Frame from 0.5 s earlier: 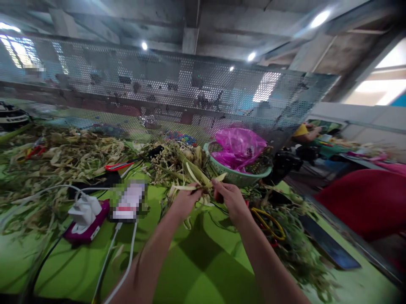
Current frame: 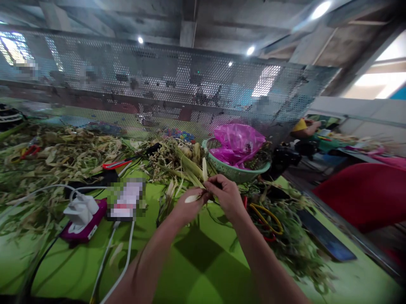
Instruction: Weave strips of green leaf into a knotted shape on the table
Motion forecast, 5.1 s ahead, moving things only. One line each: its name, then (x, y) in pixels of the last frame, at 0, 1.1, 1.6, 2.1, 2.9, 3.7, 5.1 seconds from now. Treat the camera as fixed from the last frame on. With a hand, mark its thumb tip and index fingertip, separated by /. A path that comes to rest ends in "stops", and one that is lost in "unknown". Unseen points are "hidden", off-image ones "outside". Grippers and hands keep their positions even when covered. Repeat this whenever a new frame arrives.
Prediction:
woven green leaf strips: (206, 187) (189, 176) (192, 180) (203, 182) (200, 179) (204, 188) (204, 182)
left hand: (211, 195)/(211, 202) (187, 171)/(189, 183) (193, 171)/(194, 188) (205, 186)/(204, 193) (201, 185)/(204, 184) unknown

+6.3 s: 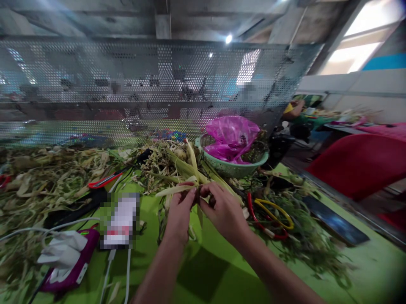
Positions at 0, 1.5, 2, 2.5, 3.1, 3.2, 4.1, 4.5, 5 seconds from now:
woven green leaf strips: (197, 189) (202, 191) (201, 191) (206, 195) (198, 190) (199, 190) (192, 190) stops
left hand: (196, 189)/(193, 184) (202, 191)/(203, 193) (204, 192)/(204, 189) (212, 200)/(206, 202) (200, 190)/(198, 190) (201, 190)/(200, 190) (192, 187)/(193, 187) (191, 186)/(193, 187) (188, 186)/(190, 187)
right hand: (203, 199)/(201, 197) (207, 186)/(205, 188) (206, 187)/(203, 186) (204, 190)/(209, 191) (206, 187)/(209, 191) (206, 188)/(209, 193) (196, 198)/(200, 200) (197, 196)/(202, 199) (199, 191)/(197, 192)

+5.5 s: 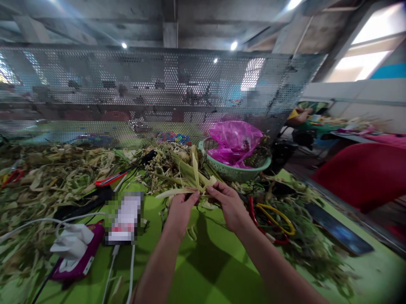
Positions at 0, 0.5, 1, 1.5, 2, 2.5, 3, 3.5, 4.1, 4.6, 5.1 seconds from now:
woven green leaf strips: (201, 191) (193, 192) (198, 195) (199, 193) (193, 191) (196, 192) (204, 191) (192, 191) (198, 191) (203, 190) (204, 190)
left hand: (200, 191)/(201, 192) (192, 191)/(194, 194) (198, 193)/(199, 198) (197, 191)/(198, 194) (195, 190)/(195, 193) (199, 192)/(200, 192) (208, 196)/(207, 194) (193, 188)/(192, 188) (200, 195)/(201, 196) (210, 199)/(208, 196) (204, 195)/(206, 190)
right hand: (208, 187)/(208, 190) (199, 201)/(199, 199) (205, 199)/(203, 199) (204, 196)/(202, 196) (206, 200)/(196, 196) (200, 198)/(197, 198) (206, 189)/(210, 190) (197, 196)/(200, 199) (202, 195)/(201, 195) (206, 190)/(210, 190) (212, 184)/(211, 183)

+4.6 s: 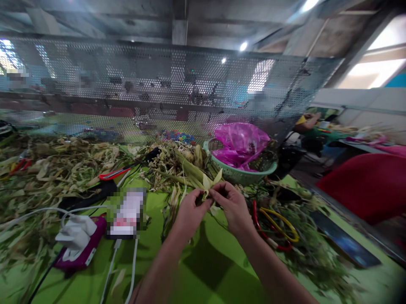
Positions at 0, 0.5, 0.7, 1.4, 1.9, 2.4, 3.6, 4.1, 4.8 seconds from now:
woven green leaf strips: (207, 191) (208, 190) (210, 192) (206, 192) (205, 193) (205, 192) (204, 197) (206, 202) (212, 194)
left hand: (214, 200)/(212, 197) (208, 195)/(210, 191) stops
right hand: (211, 190)/(215, 191) (217, 185)/(216, 184) (224, 183)/(226, 185) (211, 193)/(212, 194) (212, 190)/(213, 194) (210, 190)/(211, 194) (205, 198)/(202, 196) (208, 195)/(208, 196) (216, 187)/(216, 185)

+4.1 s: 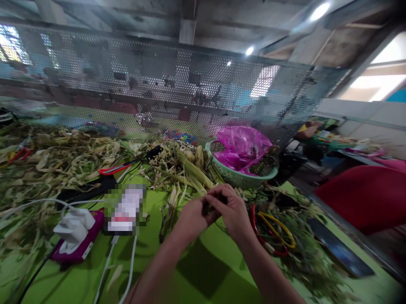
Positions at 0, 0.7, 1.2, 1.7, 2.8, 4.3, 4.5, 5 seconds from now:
woven green leaf strips: (207, 203) (213, 195) (213, 195) (206, 194) (206, 192) (208, 191) (207, 192) (211, 194)
right hand: (209, 195)/(209, 196) (218, 188)/(217, 186) (225, 184)/(219, 185) (223, 185)/(224, 181) (206, 194)/(202, 186) (208, 194)/(211, 182) (210, 194)/(213, 181) (218, 188)/(217, 191)

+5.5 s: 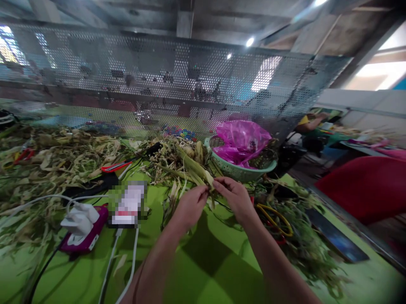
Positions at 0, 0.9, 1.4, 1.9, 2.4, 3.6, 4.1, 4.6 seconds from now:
woven green leaf strips: (209, 189) (210, 190) (204, 185) (207, 184) (202, 184) (210, 188) (208, 190) (212, 191)
left hand: (210, 195)/(213, 197) (208, 192)/(209, 195) (204, 190)/(206, 183) (202, 196)/(209, 181) (202, 186)/(203, 191) (212, 194)/(215, 194) (209, 195)/(212, 203) (213, 196)/(215, 199)
right hand: (214, 183)/(213, 183) (217, 182)/(217, 179) (205, 188)/(203, 189) (210, 184)/(210, 185) (206, 188)/(206, 190) (212, 184)/(212, 182) (212, 186)/(211, 189) (217, 181)/(217, 181)

